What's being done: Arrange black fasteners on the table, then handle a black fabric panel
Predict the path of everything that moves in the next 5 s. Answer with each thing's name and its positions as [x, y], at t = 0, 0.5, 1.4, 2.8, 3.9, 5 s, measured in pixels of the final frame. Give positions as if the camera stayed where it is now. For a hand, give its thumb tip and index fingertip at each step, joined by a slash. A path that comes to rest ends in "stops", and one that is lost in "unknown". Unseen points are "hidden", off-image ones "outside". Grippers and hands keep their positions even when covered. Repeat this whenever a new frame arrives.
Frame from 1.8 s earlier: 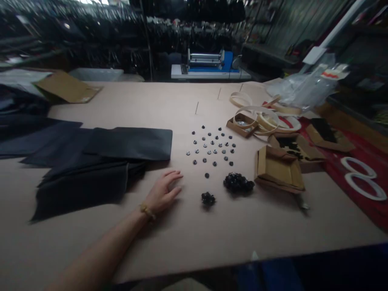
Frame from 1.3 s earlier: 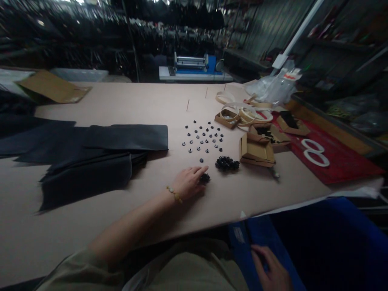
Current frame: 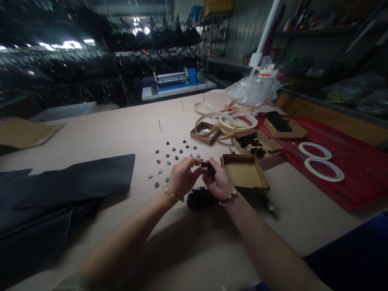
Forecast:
small bunch of black fasteners: [208, 168] [214, 166] [221, 163] [224, 166] [224, 162] [225, 161]
left hand: [205, 167]/[201, 164] [210, 167]/[210, 163] [213, 151]/[215, 147] [223, 158]/[223, 157] [209, 166]/[214, 155] [202, 176]/[204, 178]
right hand: [207, 156]/[207, 162] [210, 160]/[213, 161] [222, 155]/[225, 158] [226, 152]/[226, 157] [221, 157]/[230, 158] [225, 156]/[231, 152]

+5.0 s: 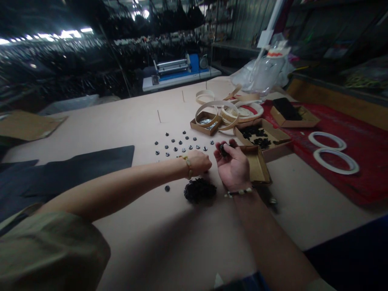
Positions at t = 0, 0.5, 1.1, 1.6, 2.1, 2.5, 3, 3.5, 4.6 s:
small bunch of black fasteners: [224, 151] [206, 163] [186, 177] [160, 204] [150, 209] [155, 206] [157, 192] [160, 179] [156, 183]
left hand: [201, 167]/[202, 169] [164, 189]/[168, 186] [188, 183]/[184, 173] [159, 210]/[159, 202] [147, 214]/[148, 206] [137, 205]/[141, 200] [145, 157]/[147, 153] [154, 174]/[156, 167] [155, 184]/[158, 177]
right hand: [223, 146]/[231, 142] [203, 148]/[207, 154] [182, 168]/[188, 165] [156, 196]/[170, 194] [147, 211]/[164, 202] [145, 215]/[159, 202] [157, 191]/[159, 189] [155, 173]/[166, 169] [151, 180]/[158, 178]

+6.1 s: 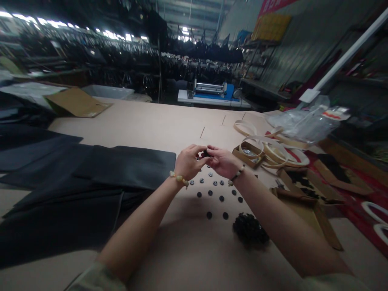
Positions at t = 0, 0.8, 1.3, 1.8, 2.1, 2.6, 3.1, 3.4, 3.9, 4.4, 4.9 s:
small bunch of black fasteners: [206, 154] [214, 158] [216, 163] [212, 157] [210, 154] [207, 149] [210, 153] [215, 158] [212, 154] [209, 150] [206, 146]
left hand: [209, 157]/[209, 149] [207, 156]/[207, 153] [213, 159]/[209, 154] [200, 149]/[197, 147] [195, 156]/[194, 150] [206, 151]/[209, 147] [205, 150]/[203, 145] [187, 158]/[190, 153] [195, 155]/[197, 149] [166, 228]/[171, 223] [158, 230]/[163, 226]
right hand: [206, 151]/[207, 147] [215, 157]/[216, 154] [209, 156]/[209, 154] [209, 153]/[208, 153] [207, 157]/[206, 156] [206, 152]/[206, 142] [210, 152]/[206, 145] [212, 156]/[210, 150] [207, 146]/[208, 150] [198, 145]/[198, 145] [205, 143]/[203, 143]

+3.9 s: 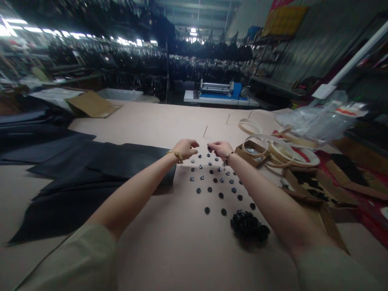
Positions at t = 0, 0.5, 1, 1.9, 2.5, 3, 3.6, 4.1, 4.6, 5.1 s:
small bunch of black fasteners: [212, 152] [209, 148] [207, 144] [187, 185] [158, 246] hidden hidden hidden hidden hidden
left hand: [196, 153]/[198, 148] [164, 218]/[169, 214] [157, 220]/[162, 217] [161, 253]/[166, 246] [156, 253]/[160, 246] [164, 234]/[173, 221] [161, 230]/[169, 222] [161, 229]/[169, 220] [161, 228]/[168, 220] [162, 225]/[161, 223]
right hand: [208, 145]/[209, 148] [201, 144]/[200, 144] [206, 141]/[204, 141] [150, 254]/[152, 221] [156, 255]/[166, 249] [221, 147]/[222, 145] [225, 140]/[222, 141] [205, 158]/[204, 155] [199, 160]/[200, 156] [154, 233]/[161, 221]

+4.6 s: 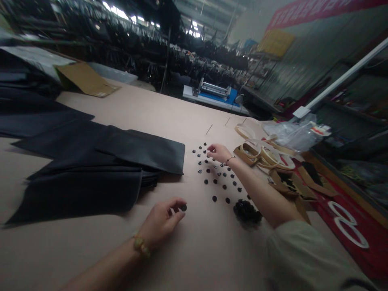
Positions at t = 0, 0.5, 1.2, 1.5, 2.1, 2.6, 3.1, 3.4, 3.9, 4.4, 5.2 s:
folded black fabric panel: [145, 150] [145, 150] [145, 150] [147, 149] [129, 151] [102, 169] [99, 172] [100, 175] [105, 168] [90, 166] [162, 242]
left hand: [182, 212]/[186, 205] [183, 209]/[180, 207] [179, 206]/[179, 199] [168, 182]/[170, 174] [107, 165]/[115, 162] [72, 171]/[58, 162] [69, 165]/[67, 151] [93, 166]/[86, 148] [134, 186]/[132, 172] [81, 156]/[84, 148] outside/[185, 270]
right hand: [207, 155]/[207, 152] [179, 214]/[182, 205] [192, 164]/[193, 162] [219, 190]/[216, 185] [216, 213]/[210, 202] [214, 206]/[210, 199] [212, 196]/[210, 197] [213, 197]/[210, 196] [210, 203]/[205, 200] [212, 218]/[207, 215] [221, 205]/[215, 201]

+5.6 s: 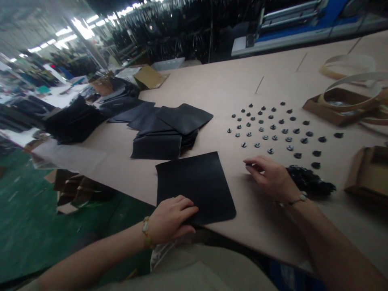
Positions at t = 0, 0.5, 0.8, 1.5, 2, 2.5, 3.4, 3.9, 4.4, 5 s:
folded black fabric panel: [195, 188] [195, 187] [198, 186] [205, 197] [191, 185] [196, 192] [209, 202] [207, 193] [211, 191] [217, 186]
left hand: [195, 229]/[198, 210] [187, 219]/[200, 208] [174, 192]/[182, 189] [186, 224]/[192, 225] [154, 152]/[158, 142] [180, 183]/[172, 166] [187, 227]/[198, 209] [191, 210]/[199, 198] [189, 208]/[211, 187] [237, 197]/[231, 183]
right hand: [248, 166]/[244, 163] [247, 168]/[242, 165] [246, 169]/[242, 165] [244, 167]/[241, 165] [245, 166]/[244, 168] [241, 170]/[241, 167] [241, 167]/[239, 165] [244, 164]/[244, 163] [231, 178]/[231, 178] [226, 189]/[224, 191]

